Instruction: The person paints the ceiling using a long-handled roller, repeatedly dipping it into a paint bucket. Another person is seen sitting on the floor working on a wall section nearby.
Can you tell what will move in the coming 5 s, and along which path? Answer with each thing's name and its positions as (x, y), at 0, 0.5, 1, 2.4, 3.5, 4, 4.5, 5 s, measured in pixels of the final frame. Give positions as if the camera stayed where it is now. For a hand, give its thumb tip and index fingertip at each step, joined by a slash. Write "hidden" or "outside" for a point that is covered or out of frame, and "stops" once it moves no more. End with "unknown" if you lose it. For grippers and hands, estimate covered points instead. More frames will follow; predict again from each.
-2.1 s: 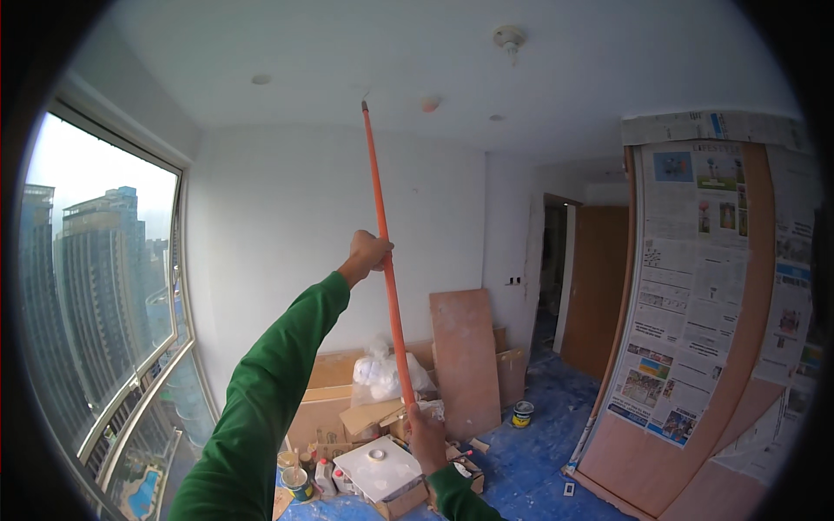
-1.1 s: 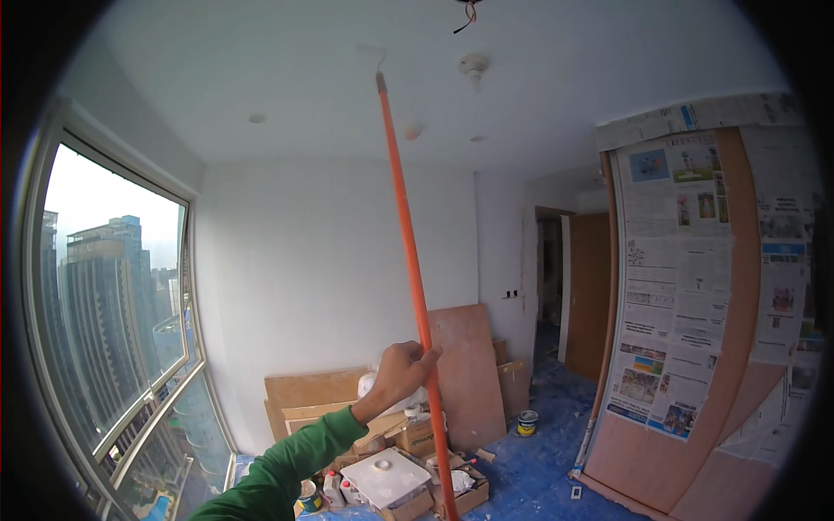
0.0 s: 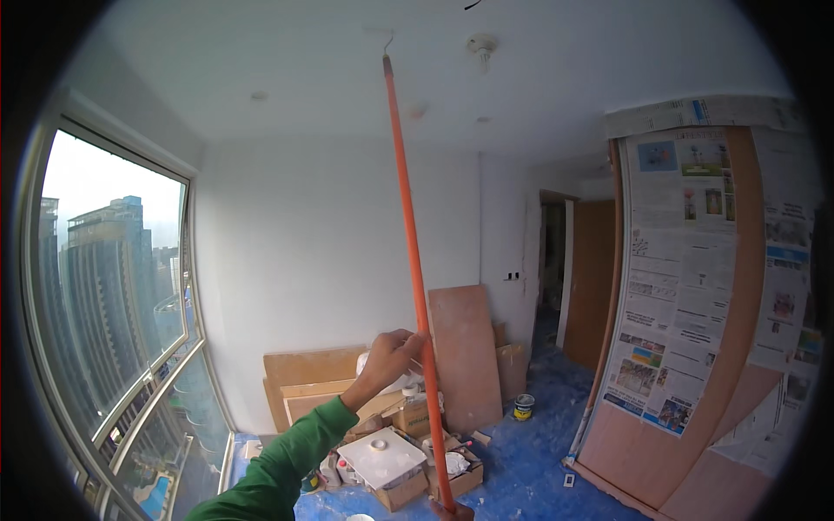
paint roller with long orange pole: (417, 280) (398, 266) (384, 252) (412, 285) (345, 274) (332, 263) (337, 267) (366, 274)
left hand: (422, 334)/(421, 351) outside outside (389, 379)/(398, 383) (352, 283)/(357, 292) (338, 251)/(342, 259) (339, 228)/(341, 240) (365, 242)/(367, 257)
right hand: (435, 503)/(439, 508) (416, 447)/(420, 456) (399, 401)/(406, 413) outside (361, 478)/(369, 489) (336, 414)/(344, 428) (346, 442)/(353, 455) (386, 499)/(391, 505)

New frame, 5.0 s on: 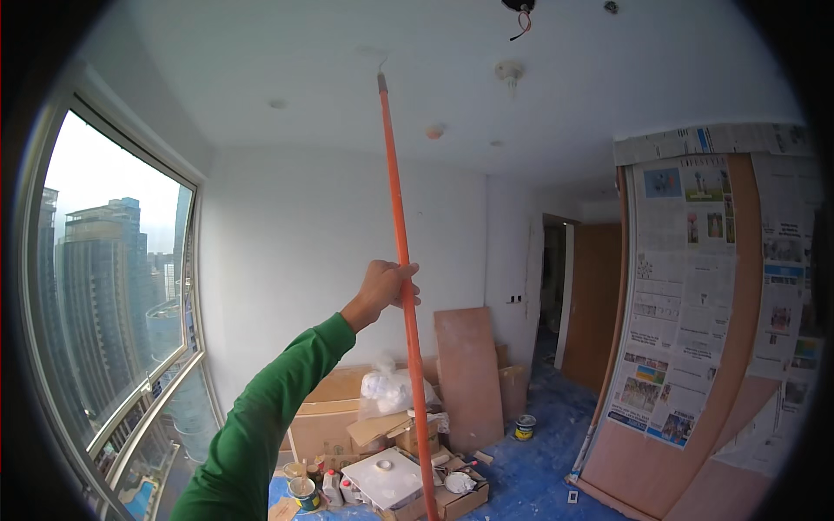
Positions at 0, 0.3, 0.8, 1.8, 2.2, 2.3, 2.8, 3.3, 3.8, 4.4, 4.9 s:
paint roller with long orange pole: (408, 297) (432, 310) (455, 304) (400, 296) (392, 298) (391, 317) (382, 458) outside outside outside outside
left hand: (412, 265)/(411, 280) (446, 291)/(442, 304) (474, 333)/(474, 340) (412, 305)/(410, 309) (394, 293)/(393, 300) (392, 315)/(392, 320) (400, 467)/(401, 468) outside outside outside outside
right hand: (419, 520)/outside outside outside (416, 476)/(421, 488) (404, 459)/(411, 474) (422, 504)/(429, 512) outside unknown

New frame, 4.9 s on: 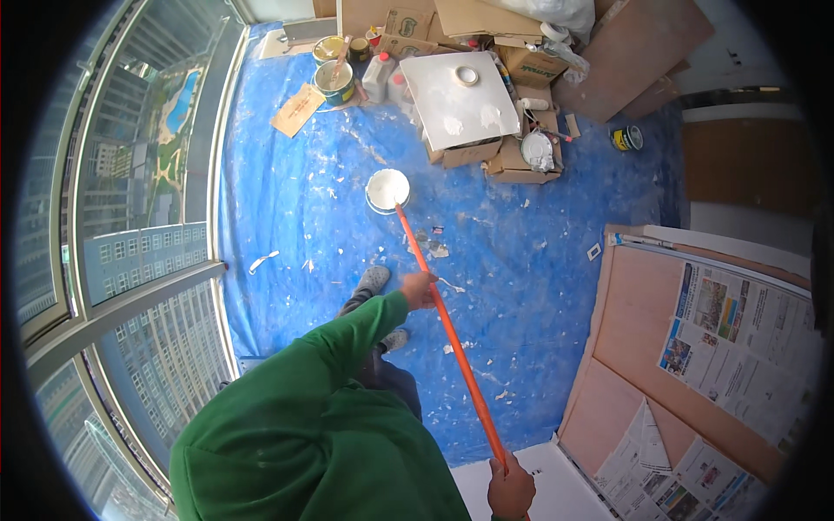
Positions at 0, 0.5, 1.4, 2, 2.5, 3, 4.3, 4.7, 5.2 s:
paint roller with long orange pole: (451, 332) (447, 339) (469, 385) (454, 359) (495, 299) hidden hidden hidden hidden
left hand: (435, 278)/(432, 283) (433, 285)/(429, 289) (451, 312)/(444, 313) (449, 328)/(445, 326) (500, 314)/(494, 306) unknown
right hand: (496, 460)/(505, 454) (481, 468)/(489, 463) (492, 474)/(501, 463) (491, 473)/(490, 467) (497, 429)/(492, 421) (499, 407)/(497, 395) (591, 504)/(598, 483) (649, 482)/(661, 456) (632, 465)/(635, 442)

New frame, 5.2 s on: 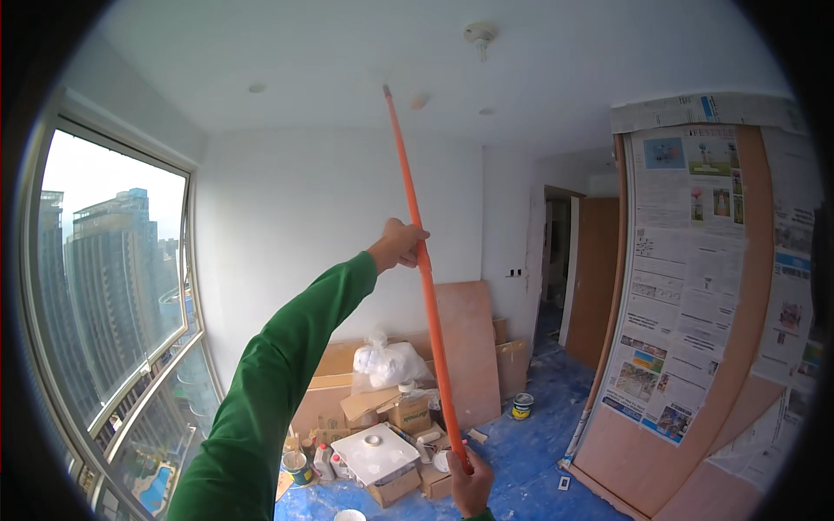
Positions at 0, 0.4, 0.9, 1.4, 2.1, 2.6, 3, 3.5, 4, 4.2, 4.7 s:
paint roller with long orange pole: (426, 274) (455, 286) (500, 299) (519, 274) (478, 285) (499, 277) (499, 274) (481, 281) (463, 282) (452, 282) (421, 273)
left hand: (425, 233)/(419, 241) (454, 233)/(449, 244) (512, 291)/(502, 307) (552, 335)/(541, 351) (489, 289)/(483, 300) (525, 327)/(513, 339) (527, 336)/(517, 344) (494, 301)/(485, 317) (467, 272)/(461, 286) (454, 258)/(448, 272) (422, 252)/(418, 257)
right hand: (451, 453)/(455, 452) (479, 510)/(482, 508) outside outside outside outside outside outside (470, 513)/(474, 517) (466, 499)/(470, 504) (435, 451)/(443, 457)

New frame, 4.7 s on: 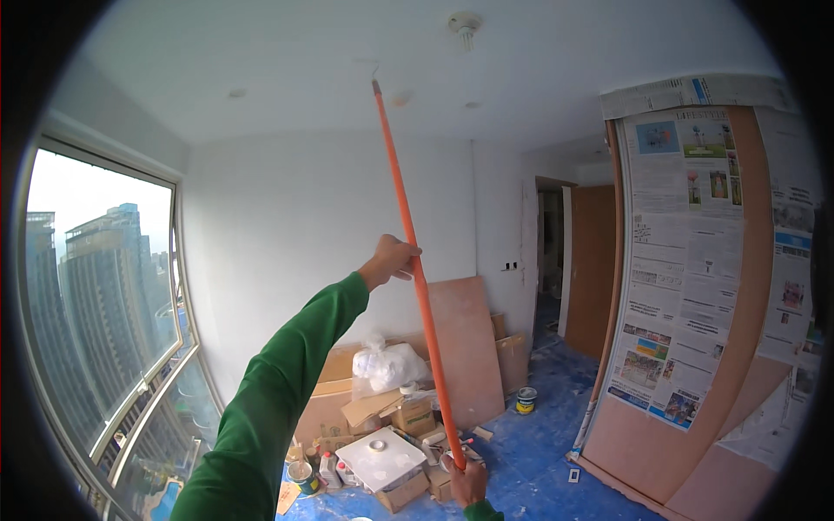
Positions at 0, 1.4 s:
paint roller with long orange pole: (418, 274) (459, 270)
left hand: (418, 250)/(414, 256) (458, 233)/(457, 249)
right hand: (444, 458)/(453, 464) (487, 492)/(492, 489)

